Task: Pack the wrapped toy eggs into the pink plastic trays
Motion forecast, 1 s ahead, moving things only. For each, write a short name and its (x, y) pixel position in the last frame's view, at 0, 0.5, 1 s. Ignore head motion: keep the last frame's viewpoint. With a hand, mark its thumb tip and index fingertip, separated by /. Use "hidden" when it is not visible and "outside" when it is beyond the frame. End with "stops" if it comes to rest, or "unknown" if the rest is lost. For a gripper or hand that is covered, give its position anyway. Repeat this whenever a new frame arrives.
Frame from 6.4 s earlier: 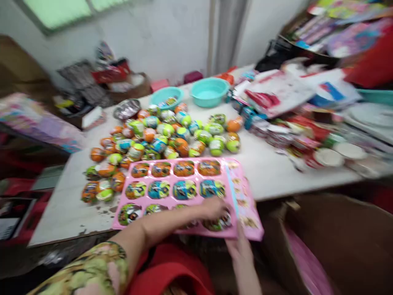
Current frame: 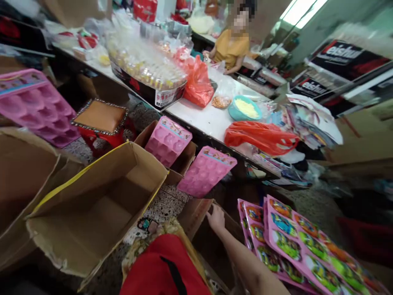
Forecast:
pink plastic tray: (207, 172) (212, 168) (219, 172)
right hand: (209, 212)/(211, 204) (218, 156)/(215, 148) (217, 166)/(218, 166)

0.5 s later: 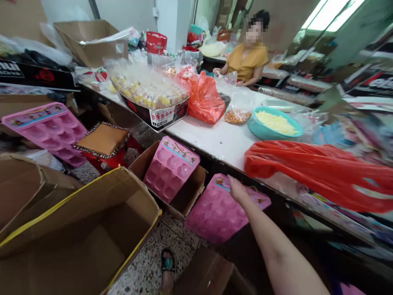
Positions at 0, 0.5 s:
pink plastic tray: (224, 209) (235, 219)
right hand: (234, 190)/(228, 178) (233, 206)/(234, 206)

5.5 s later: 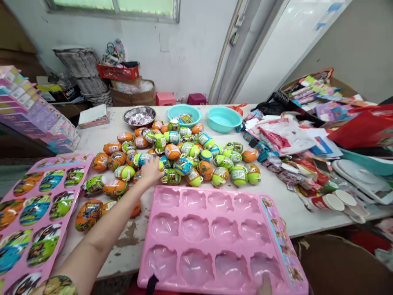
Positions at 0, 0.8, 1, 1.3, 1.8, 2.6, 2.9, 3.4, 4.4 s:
orange and green toy egg: (157, 167) (174, 199) (175, 203) (176, 202) (173, 202) (168, 195) stops
blue and green toy egg: (183, 166) (183, 166) (183, 166) (183, 166) (183, 166) (202, 207) (198, 207) (194, 199) (194, 199)
orange and green toy egg: (193, 176) (193, 176) (193, 176) (193, 176) (193, 176) (193, 176) (193, 176) (193, 177) (219, 209)
left hand: (162, 173)/(159, 161) (170, 218)/(177, 198) (171, 219)/(177, 203) (173, 210)/(174, 194) (171, 200)/(162, 194) (200, 213)/(201, 196) (195, 211)/(193, 196) (203, 175)/(190, 167) (222, 212)/(216, 199)

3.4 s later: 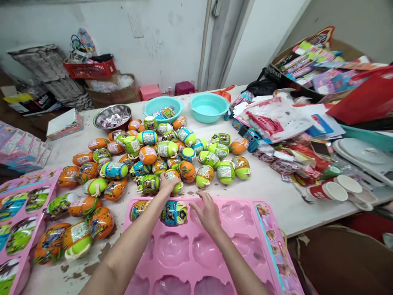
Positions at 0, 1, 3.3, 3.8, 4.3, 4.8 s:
orange and green toy egg: (173, 179) (203, 213) (196, 200) stops
orange toy egg: (102, 223) (102, 223) (102, 223) (102, 219) (128, 273) (129, 271)
left hand: (180, 177)/(167, 169) (202, 218)/(199, 201) (182, 204)/(180, 193) (106, 225)/(97, 214) outside/(132, 289) (129, 270)/(120, 256)
right hand: (191, 200)/(195, 191) (212, 221)/(212, 200) unknown

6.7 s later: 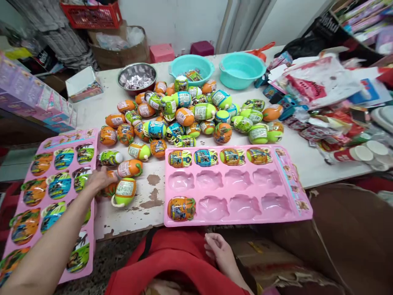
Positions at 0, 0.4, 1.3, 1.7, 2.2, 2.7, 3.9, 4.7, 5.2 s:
orange toy egg: hidden hidden (225, 207) (224, 207) (222, 204) hidden (211, 209) stops
right hand: (206, 234)/(208, 239) (183, 239)/(195, 205) (233, 212)/(231, 213) (233, 211)/(230, 213) stops

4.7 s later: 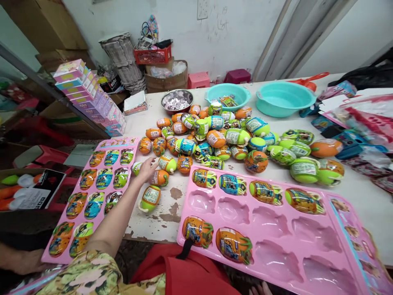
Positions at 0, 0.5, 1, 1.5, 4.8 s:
blue and green toy egg: (185, 147) (189, 147) (190, 147) (216, 223) (172, 188)
left hand: (158, 163)/(156, 157) (188, 156)/(189, 139) (188, 154)/(185, 140) (218, 214)/(216, 192) (210, 227)/(210, 222)

